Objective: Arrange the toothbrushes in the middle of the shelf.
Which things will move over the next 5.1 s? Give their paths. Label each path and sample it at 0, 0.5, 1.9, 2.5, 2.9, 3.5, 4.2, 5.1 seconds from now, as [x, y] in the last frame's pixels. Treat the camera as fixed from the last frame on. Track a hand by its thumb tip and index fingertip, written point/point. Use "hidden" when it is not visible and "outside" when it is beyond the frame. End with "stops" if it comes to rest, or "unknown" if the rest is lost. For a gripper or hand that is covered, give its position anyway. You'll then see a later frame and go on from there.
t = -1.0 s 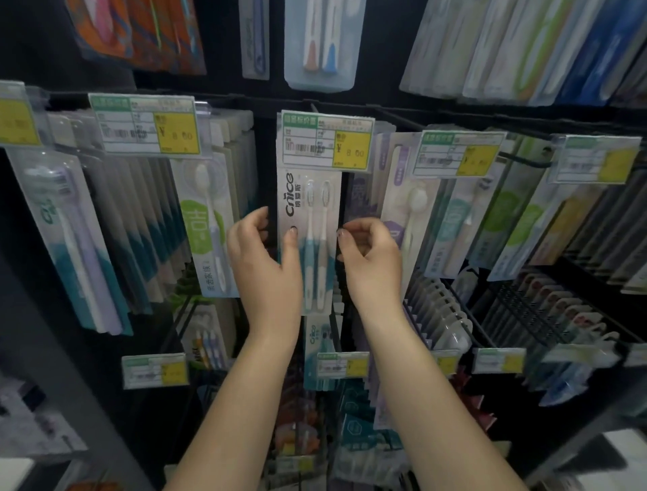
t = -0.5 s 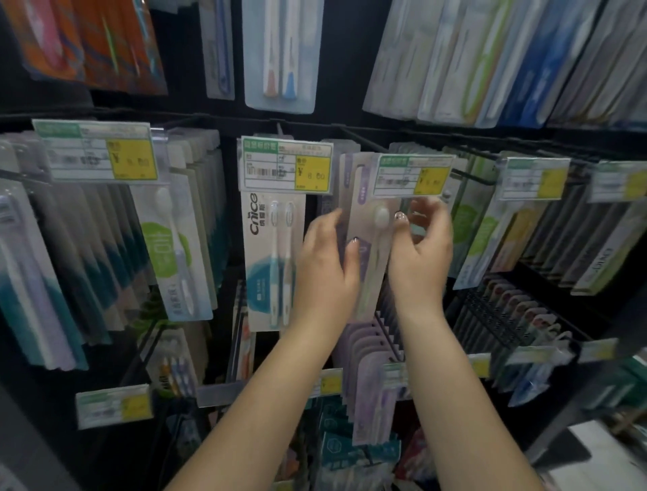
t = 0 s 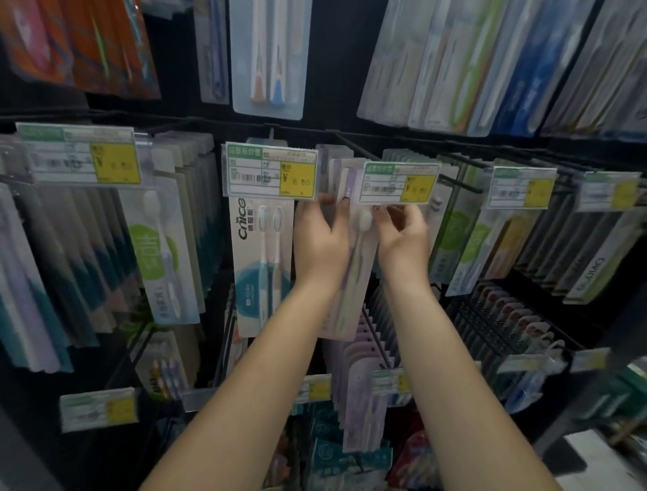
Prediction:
left hand: [343, 197]/[339, 199] [341, 191]/[334, 194] [346, 180]/[344, 162] [348, 192]/[346, 168] [346, 202]/[326, 172] [414, 263]/[385, 216] [484, 262]/[453, 223] outside
right hand: [378, 202]/[377, 203] [367, 195]/[366, 188] [370, 207]/[357, 193] [374, 212]/[362, 201] [372, 217]/[354, 191] [439, 256]/[439, 224] [501, 254]/[491, 215] outside

